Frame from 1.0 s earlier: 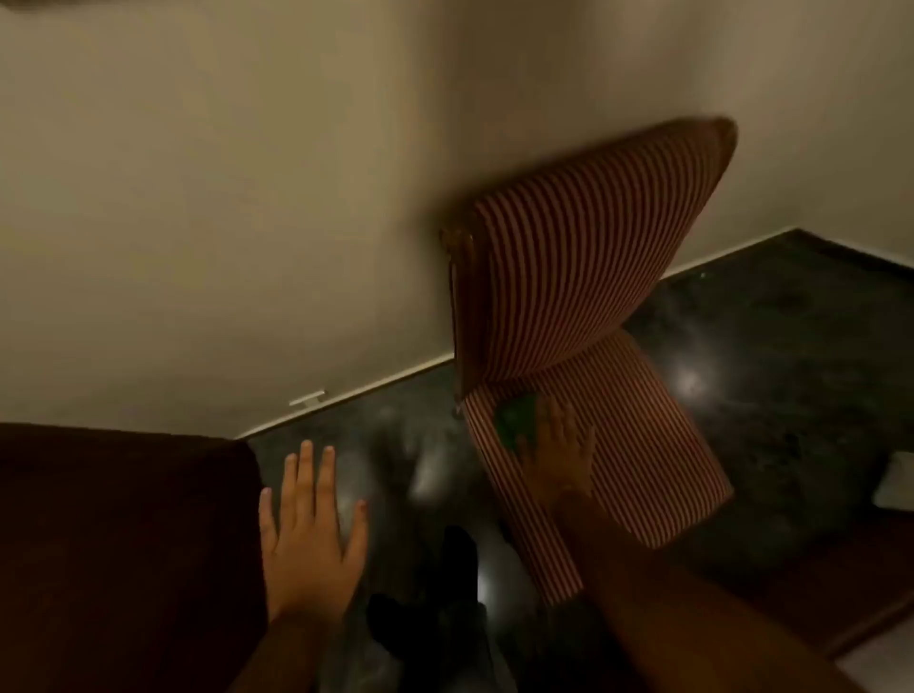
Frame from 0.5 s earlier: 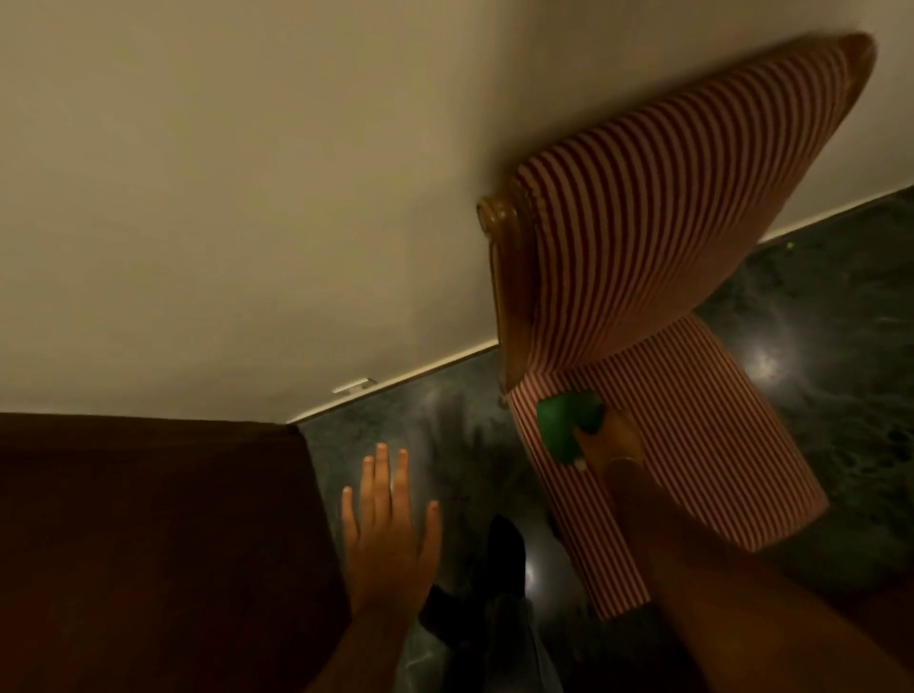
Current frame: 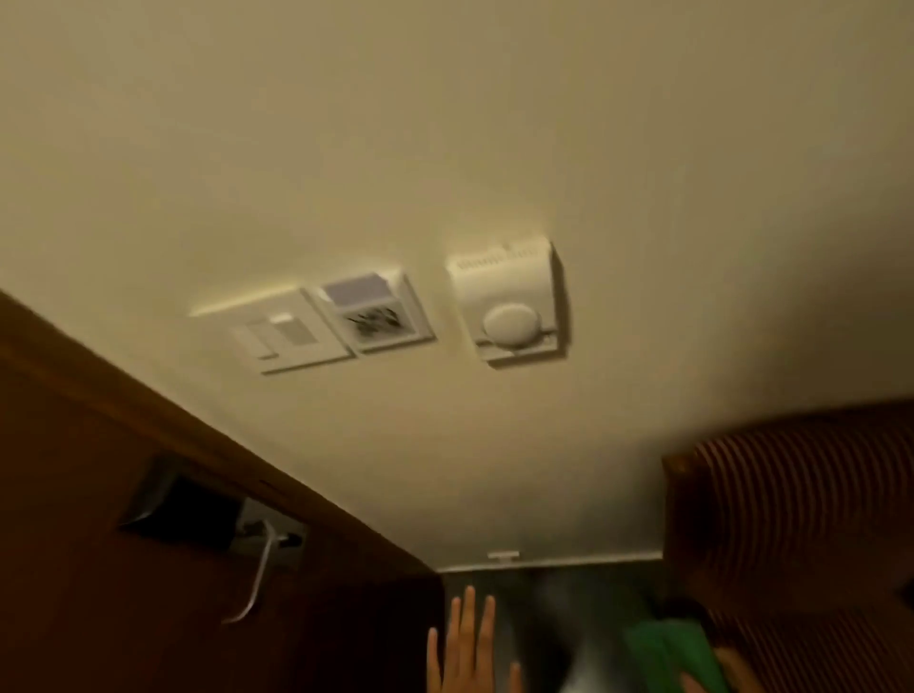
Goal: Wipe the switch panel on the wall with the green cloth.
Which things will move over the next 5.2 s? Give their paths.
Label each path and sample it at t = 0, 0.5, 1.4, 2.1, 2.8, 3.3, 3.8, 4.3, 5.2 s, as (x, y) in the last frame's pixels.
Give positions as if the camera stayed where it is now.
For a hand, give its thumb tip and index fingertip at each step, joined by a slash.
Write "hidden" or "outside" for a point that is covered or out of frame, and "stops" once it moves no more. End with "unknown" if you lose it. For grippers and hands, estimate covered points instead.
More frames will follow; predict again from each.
green cloth: (662, 611) (550, 519) (415, 356) (389, 275) (420, 347) (413, 346) (405, 340) (402, 354) (363, 368)
left hand: (521, 631)/(500, 594) (399, 475)/(346, 422) (291, 382)/(175, 320) (212, 200)/(97, 113) (200, 204)/(99, 122) (214, 204)/(110, 125) (208, 205)/(104, 127) (207, 208)/(98, 128) (204, 207)/(95, 129)

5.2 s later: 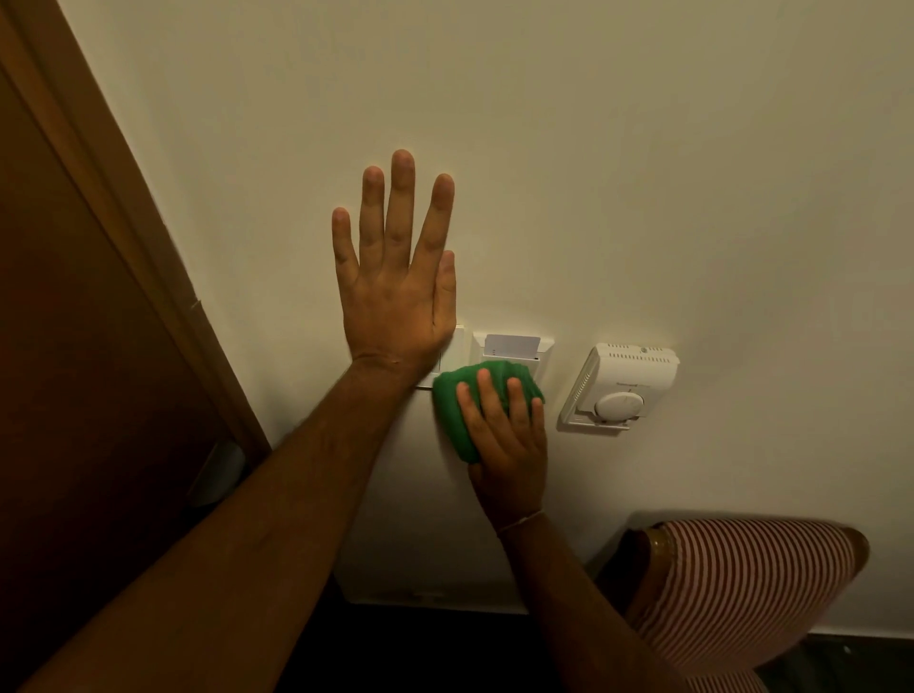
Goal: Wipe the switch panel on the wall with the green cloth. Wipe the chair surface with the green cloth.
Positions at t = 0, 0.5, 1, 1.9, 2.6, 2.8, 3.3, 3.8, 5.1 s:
green cloth: (483, 407) (468, 403) (517, 407) (524, 405) (518, 428) (554, 337) (689, 164) (887, 481) outside
left hand: (439, 248)/(418, 173) (437, 248)/(419, 173) (439, 248)/(418, 175) (438, 250)/(422, 180) (438, 253)/(423, 171) (428, 251)/(413, 159) (505, 218)/(467, 57) (727, 482)/(721, 399) outside/(607, 653)
right hand: (478, 418)/(475, 379) (458, 427)/(462, 375) (493, 420)/(541, 380) (502, 416)/(541, 378) (510, 450)/(518, 387) (534, 357)/(572, 281) (662, 200)/(708, 94) (883, 530)/outside outside

